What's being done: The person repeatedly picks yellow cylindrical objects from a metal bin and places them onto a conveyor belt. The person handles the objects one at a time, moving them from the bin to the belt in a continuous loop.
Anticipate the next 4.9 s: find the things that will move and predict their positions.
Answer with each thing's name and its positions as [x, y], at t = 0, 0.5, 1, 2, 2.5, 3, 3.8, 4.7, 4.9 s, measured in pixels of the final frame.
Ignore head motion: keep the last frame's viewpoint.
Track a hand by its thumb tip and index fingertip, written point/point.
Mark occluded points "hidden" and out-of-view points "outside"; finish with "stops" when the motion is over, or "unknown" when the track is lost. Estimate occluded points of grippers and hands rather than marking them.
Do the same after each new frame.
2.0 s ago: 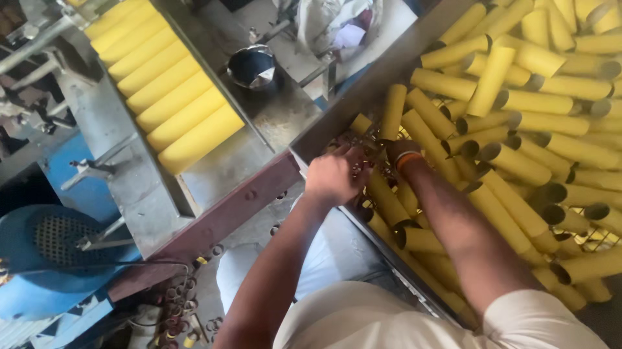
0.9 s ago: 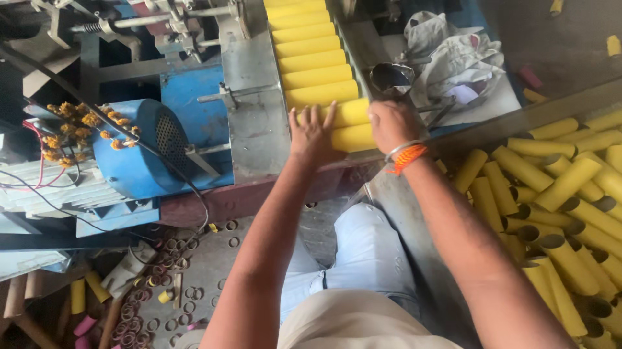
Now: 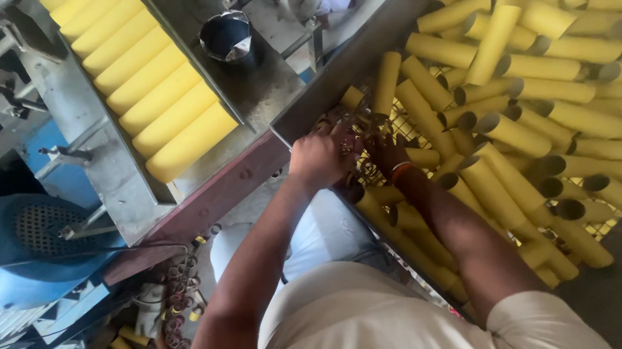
pair of yellow tubes: hidden hidden [371, 156] [188, 137] [187, 148] [149, 118] stops
pair of yellow tubes: hidden hidden hidden hidden hidden hidden [389, 164] [189, 141] [186, 147]
left hand: [356, 150]/[345, 125] [356, 149]/[348, 131] [348, 189]/[316, 127] [233, 159]/[169, 104] [247, 164]/[197, 116] [356, 171]/[347, 140] [355, 185]/[333, 133] [233, 173]/[179, 141] [227, 163]/[187, 125]
right hand: [376, 165]/[365, 138] [381, 206]/[367, 198] [404, 141]/[403, 116] [209, 95]/[214, 93] [418, 110]/[422, 104] [392, 192]/[387, 181] [422, 141]/[411, 134] [266, 98]/[238, 86] [239, 104]/[222, 100]

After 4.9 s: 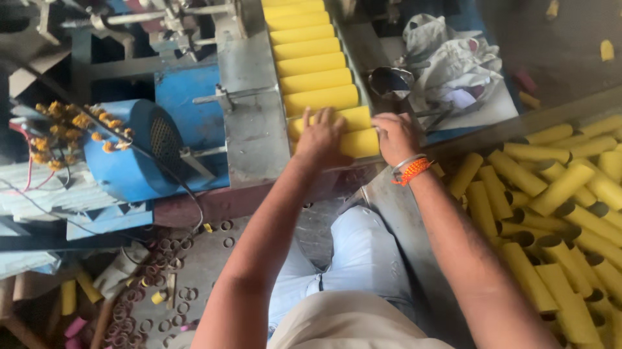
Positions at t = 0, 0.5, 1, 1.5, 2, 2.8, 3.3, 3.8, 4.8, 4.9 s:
pair of yellow tubes: [334, 134] [309, 75] stops
pair of yellow tubes: hidden hidden hidden hidden [524, 188] [321, 130] [318, 114] stops
pair of yellow tubes: hidden hidden hidden hidden hidden hidden hidden hidden [507, 291] [521, 281]
left hand: [352, 162]/[341, 120] [410, 188]/[406, 158] [451, 220]/[446, 192] [449, 216]/[444, 198] [443, 218]/[444, 193] [348, 156]/[331, 121] [391, 182]/[382, 153] [445, 241]/[448, 217] [448, 235]/[439, 222] [449, 234]/[449, 220]
right hand: [386, 127]/[377, 118] [472, 232]/[477, 223] [447, 232]/[451, 226] [426, 219]/[417, 207] [577, 202]/[587, 187] [363, 112]/[363, 101] [466, 234]/[468, 226] [491, 257]/[488, 247] [507, 258]/[505, 254] [514, 249]/[511, 241]

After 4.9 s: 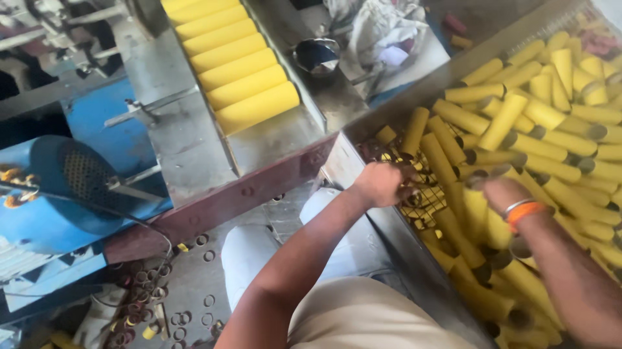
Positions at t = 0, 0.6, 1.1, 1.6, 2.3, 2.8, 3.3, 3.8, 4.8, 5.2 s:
pair of yellow tubes: [488, 215] [329, 98] [274, 127] [239, 66] stops
pair of yellow tubes: hidden hidden hidden hidden hidden [451, 105] [352, 106] [292, 124] [241, 71] [241, 71]
left hand: [414, 190]/[412, 176] [329, 167]/[300, 144] [293, 150]/[270, 117] [403, 188]/[404, 159] [412, 191]/[410, 178] [380, 193]/[376, 176] [313, 183]/[304, 170] [308, 157]/[285, 128] [418, 206]/[411, 181] [411, 204]/[413, 179]
right hand: [477, 187]/[473, 180] [374, 83]/[375, 62] [360, 115]/[359, 108] [438, 213]/[437, 200] [416, 218]/[411, 208] [504, 104]/[499, 90] [388, 86]/[390, 68] [323, 99]/[321, 85] [400, 246]/[401, 227] [412, 227]/[411, 218]

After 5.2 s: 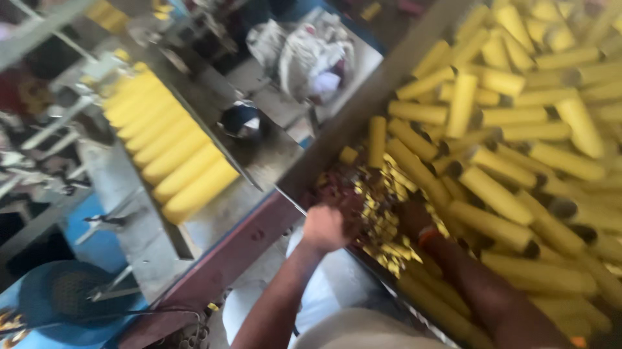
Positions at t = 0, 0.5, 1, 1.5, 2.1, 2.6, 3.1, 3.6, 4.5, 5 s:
pair of yellow tubes: hidden [474, 200] [477, 175] [221, 168] [195, 192] [178, 177] stops
pair of yellow tubes: hidden hidden hidden hidden hidden [405, 196] [363, 167] [377, 150] [208, 190] [140, 147]
left hand: [360, 222]/[355, 196] [360, 217]/[354, 204] [366, 221]/[362, 192] [234, 214]/[185, 189] [254, 199]/[228, 178] [357, 212]/[347, 192] [356, 202]/[347, 186] [336, 205]/[324, 183] [223, 205]/[194, 185] [287, 208]/[278, 184]
right hand: [401, 224]/[398, 214] [503, 194]/[525, 184] [517, 157]/[540, 143] [253, 136]/[245, 114] [386, 165]/[387, 158] [427, 188]/[429, 187] [388, 160]/[383, 156] [421, 143]/[409, 132] [249, 154]/[237, 153] [435, 196]/[433, 191]

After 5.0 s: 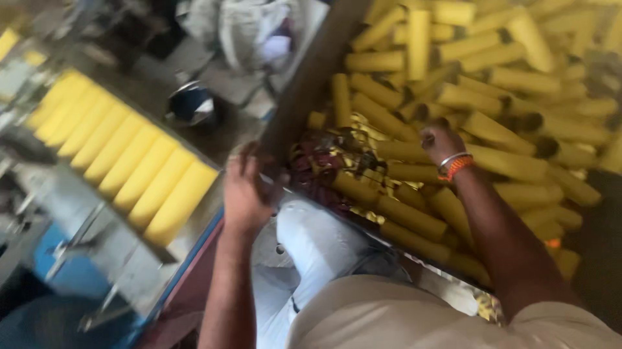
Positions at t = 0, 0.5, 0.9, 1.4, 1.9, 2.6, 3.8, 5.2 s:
pair of yellow tubes: [408, 162] [415, 162] [394, 151] [353, 111] [227, 138] [178, 184] [115, 161] [115, 161]
yellow tube: hidden hidden hidden hidden hidden hidden [361, 137] [221, 124]
left hand: [281, 180]/[267, 158] [343, 182]/[334, 168] [342, 176]/[338, 158] [320, 202]/[312, 184] [259, 226]/[247, 217] [208, 198]/[167, 179] [316, 175]/[302, 156] [253, 175]/[209, 150]
right hand: [423, 143]/[420, 139] [442, 175]/[450, 147] [409, 147]/[412, 127] [391, 86]/[387, 67] [256, 99]/[243, 72] [270, 131]/[264, 119] [389, 126]/[391, 118] [276, 106]/[264, 76]

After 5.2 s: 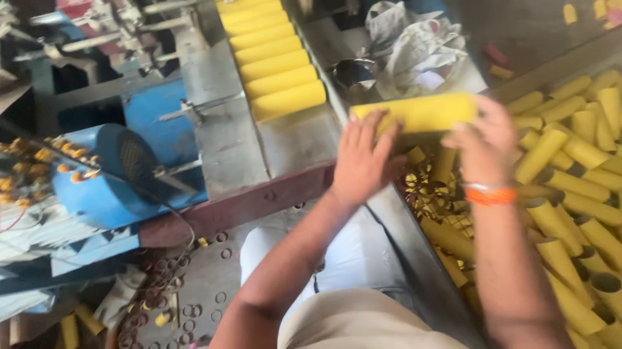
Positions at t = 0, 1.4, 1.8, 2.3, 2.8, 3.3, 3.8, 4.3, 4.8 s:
yellow tube: [415, 114] [293, 95] stops
yellow tube: hidden [441, 255] [464, 219] [368, 158] [289, 143] [277, 101] stops
pair of yellow tubes: hidden hidden hidden hidden hidden [427, 225] [427, 165] [485, 158] [295, 132]
left hand: [395, 166]/[390, 126] [432, 207]/[435, 187] [428, 208]/[435, 188] [380, 169]/[385, 135] [336, 156]/[337, 126] [421, 199]/[415, 173] [424, 200]/[416, 176] [440, 197]/[435, 151] [300, 159]/[284, 118]
right hand: [456, 129]/[464, 104] [470, 254]/[477, 254] [498, 210]/[495, 207] [418, 137]/[415, 125] [455, 201]/[457, 195] [439, 209]/[455, 193] [427, 193]/[432, 184] [525, 160]/[558, 134] [323, 112]/[321, 106]

